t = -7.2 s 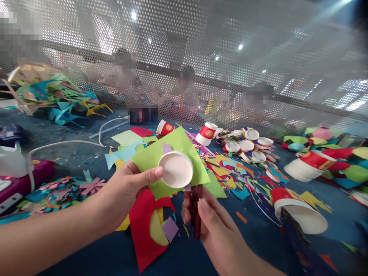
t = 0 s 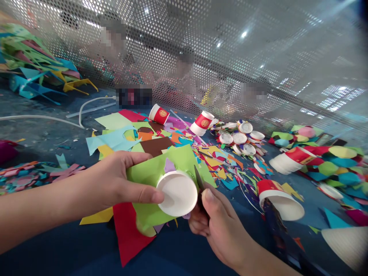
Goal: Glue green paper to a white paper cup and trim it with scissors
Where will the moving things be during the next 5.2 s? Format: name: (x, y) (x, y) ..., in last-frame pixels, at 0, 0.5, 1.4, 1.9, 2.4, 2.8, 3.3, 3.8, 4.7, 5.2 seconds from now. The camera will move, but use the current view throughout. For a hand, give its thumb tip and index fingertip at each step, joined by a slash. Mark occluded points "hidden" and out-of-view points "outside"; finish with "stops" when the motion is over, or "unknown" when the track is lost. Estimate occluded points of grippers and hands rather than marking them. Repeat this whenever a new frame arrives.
white paper cup base with green paper: (176, 192) (175, 194) (173, 206) (170, 210) (166, 215) (165, 219) (165, 220) (164, 219) (161, 222) (159, 222)
small dark red scissors: (202, 192) (200, 193) (196, 198) (193, 201) (189, 204) (188, 204) (188, 203) (188, 203) (186, 204) (184, 206)
left hand: (168, 200)/(170, 179) (162, 207)/(166, 184) (166, 216)/(169, 196) (157, 224)/(162, 199) (161, 225)/(161, 204) (166, 226)/(164, 206) (164, 223)/(163, 206) (163, 225)/(163, 211) (158, 229)/(158, 204) (154, 228)/(154, 208)
right hand: (201, 188)/(198, 210) (198, 186)/(194, 209) (192, 191)/(194, 213) (191, 198)/(195, 220) (185, 203)/(193, 223) (184, 198)/(192, 221) (180, 204)/(192, 223) (180, 206)/(194, 225) (179, 201)/(196, 230) (178, 198)/(192, 231)

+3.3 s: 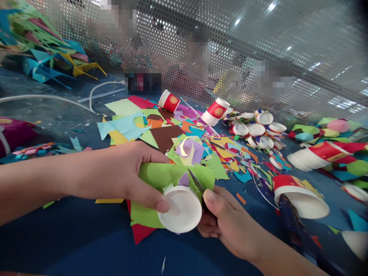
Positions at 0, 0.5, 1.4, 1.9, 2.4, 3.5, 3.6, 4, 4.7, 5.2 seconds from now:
white paper cup base with green paper: (179, 207) (179, 207) (175, 209) (172, 208) (169, 201) (170, 191) (170, 195) (171, 202) (168, 207) (166, 208)
small dark red scissors: (203, 192) (203, 192) (200, 193) (198, 195) (200, 195) (203, 197) (202, 194) (200, 197) (197, 202) (199, 204)
left hand: (178, 211)/(177, 194) (178, 212)/(178, 198) (171, 215)/(171, 191) (167, 213)/(167, 195) (176, 196)/(165, 174) (171, 181)/(163, 166) (170, 183)/(162, 168) (188, 192)/(166, 173) (180, 198)/(180, 160) (181, 203)/(181, 154)
right hand: (196, 193)/(205, 212) (196, 195)/(207, 214) (194, 190)/(209, 219) (193, 187)/(205, 220) (196, 186)/(204, 219) (199, 186)/(203, 215) (199, 188)/(206, 217) (197, 191)/(207, 217) (194, 196)/(202, 221) (199, 200)/(198, 222)

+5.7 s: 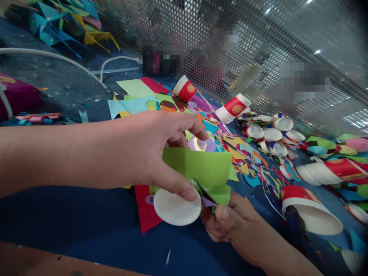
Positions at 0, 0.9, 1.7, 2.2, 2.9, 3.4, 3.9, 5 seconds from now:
white paper cup base with green paper: (178, 203) (204, 180) (212, 168) (210, 168) (212, 181) (212, 182) (211, 185) (206, 188)
small dark red scissors: (213, 205) (235, 192) (246, 194) (245, 189) (246, 191) (249, 193) (247, 195) (240, 195)
left hand: (210, 197)/(206, 145) (198, 194)/(207, 147) (207, 166)/(206, 138) (198, 166)/(205, 137) (205, 184)/(216, 148) (203, 182)/(217, 150) (199, 183)/(218, 157) (196, 185)/(211, 156)
right hand: (216, 201)/(209, 226) (247, 192)/(223, 217) (251, 185)/(230, 206) (253, 184)/(229, 209) (250, 185)/(230, 210) (254, 190)/(234, 211) (250, 192)/(236, 215) (241, 191)/(234, 214)

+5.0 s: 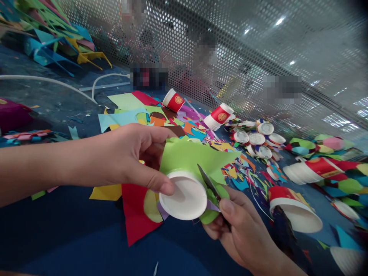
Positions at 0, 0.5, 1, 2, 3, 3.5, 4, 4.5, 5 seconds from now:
white paper cup base with green paper: (184, 194) (183, 199) (182, 200) (178, 204) (177, 208) (174, 205) (176, 206) (172, 204) (171, 204)
small dark red scissors: (217, 198) (215, 198) (214, 199) (213, 203) (209, 204) (209, 205) (206, 201) stops
left hand: (176, 191)/(189, 163) (182, 200)/(189, 177) (185, 198)/(184, 176) (182, 195)/(186, 156) (182, 205)/(191, 160) (185, 194)/(189, 158) (180, 195)/(186, 168) (177, 193)/(191, 159) (175, 191)/(192, 161)
right hand: (214, 194)/(215, 217) (212, 195)/(210, 216) (211, 195)/(207, 216) (211, 202)/(206, 220) (208, 203)/(202, 220) (206, 205)/(202, 223) (202, 198)/(201, 219) (200, 198)/(199, 215) (201, 198)/(201, 218)

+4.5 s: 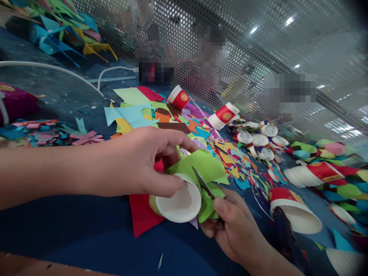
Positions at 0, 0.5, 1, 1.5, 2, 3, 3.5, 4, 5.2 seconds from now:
white paper cup base with green paper: (180, 199) (179, 198) (178, 198) (175, 200) (174, 197) (168, 131) (166, 106) (193, 160) (200, 189)
small dark red scissors: (212, 197) (211, 197) (210, 197) (209, 199) (209, 200) (221, 192) (236, 177) (225, 190) (229, 197)
left hand: (186, 188)/(199, 156) (184, 186)/(200, 158) (185, 184)/(203, 161) (183, 182)/(203, 153) (191, 183)/(178, 172) unknown
right hand: (210, 194)/(204, 211) (210, 194)/(206, 214) (208, 195)/(207, 215) (206, 195)/(204, 215) (210, 197)/(209, 222) (223, 186)/(221, 210) (234, 164)/(218, 176) (228, 183)/(214, 200) (232, 189)/(214, 211)

